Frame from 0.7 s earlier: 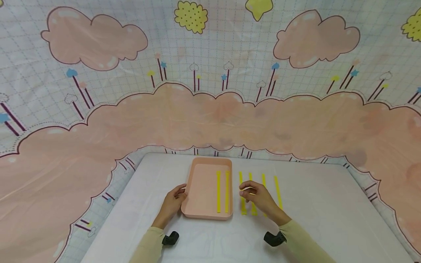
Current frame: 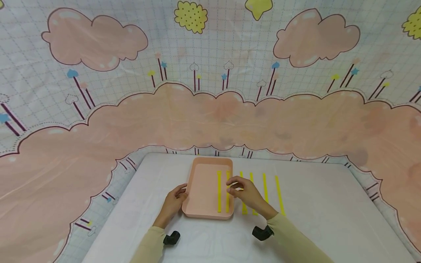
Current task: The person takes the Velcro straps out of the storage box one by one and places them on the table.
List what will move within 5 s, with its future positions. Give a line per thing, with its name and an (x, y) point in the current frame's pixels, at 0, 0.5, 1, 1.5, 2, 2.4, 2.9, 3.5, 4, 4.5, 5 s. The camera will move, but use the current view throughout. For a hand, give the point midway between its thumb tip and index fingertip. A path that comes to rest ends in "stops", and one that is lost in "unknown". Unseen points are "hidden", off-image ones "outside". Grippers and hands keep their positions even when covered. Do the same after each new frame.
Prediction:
right hand: (222, 187) (216, 187) (213, 188) (213, 189) (213, 190) (213, 190) (212, 190) (210, 192) (208, 193) (208, 188) (209, 187)

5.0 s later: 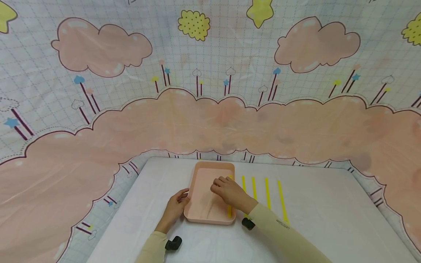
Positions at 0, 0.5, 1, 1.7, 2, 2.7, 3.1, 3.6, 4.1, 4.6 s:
yellow Velcro strap: (215, 194) (214, 190) (217, 185) (224, 181) (226, 181) (234, 183) (241, 184) (250, 188) (260, 191) (269, 191)
right hand: (211, 191) (212, 190) (214, 184) (219, 175) (222, 174) (230, 176) (237, 178) (246, 181) (256, 184) (266, 184)

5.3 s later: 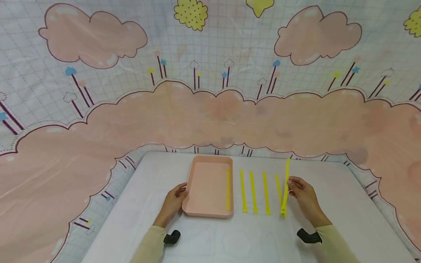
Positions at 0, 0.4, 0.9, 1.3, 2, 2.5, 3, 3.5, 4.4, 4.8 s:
yellow Velcro strap: (287, 186) (290, 186) (293, 188) (296, 190) (295, 192) (295, 193) stops
right hand: (282, 180) (287, 180) (289, 181) (292, 184) (291, 188) (291, 191) (290, 188) (290, 184) (265, 184) (252, 186)

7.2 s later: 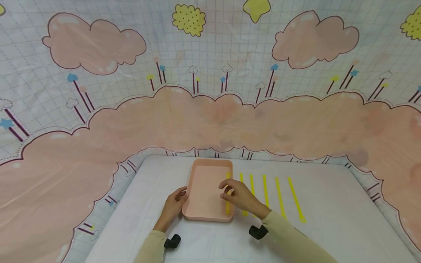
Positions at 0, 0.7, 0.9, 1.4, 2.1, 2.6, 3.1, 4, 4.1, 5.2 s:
yellow Velcro strap: (228, 194) (228, 194) (228, 194) (228, 194) (227, 194) (225, 195) (223, 194) (220, 196) (220, 196) (217, 189)

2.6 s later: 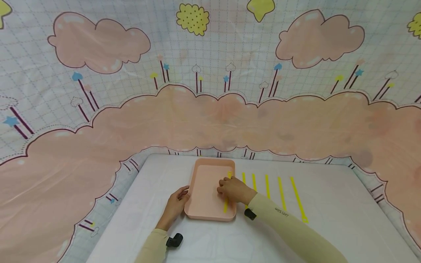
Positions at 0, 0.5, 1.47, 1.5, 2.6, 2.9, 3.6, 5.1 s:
yellow Velcro strap: (228, 194) (226, 193) (222, 195) (222, 195) (220, 188) (220, 186) (224, 184) (248, 183)
right hand: (219, 194) (219, 194) (215, 194) (215, 194) (215, 188) (216, 186) (219, 179) (244, 176)

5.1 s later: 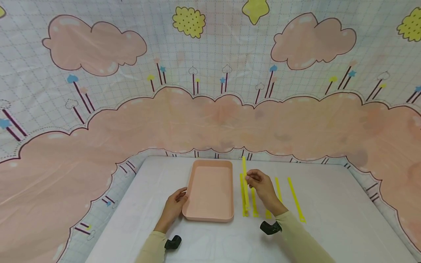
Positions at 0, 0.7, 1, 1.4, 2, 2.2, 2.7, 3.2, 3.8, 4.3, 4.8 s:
yellow Velcro strap: (245, 183) (263, 186) (271, 187) (281, 188) (293, 190) (296, 190) (305, 193) (309, 195) (309, 198) stops
right hand: (241, 176) (259, 177) (267, 178) (276, 178) (288, 179) (290, 179) (298, 181) (302, 184) (303, 188) (303, 189) (300, 184)

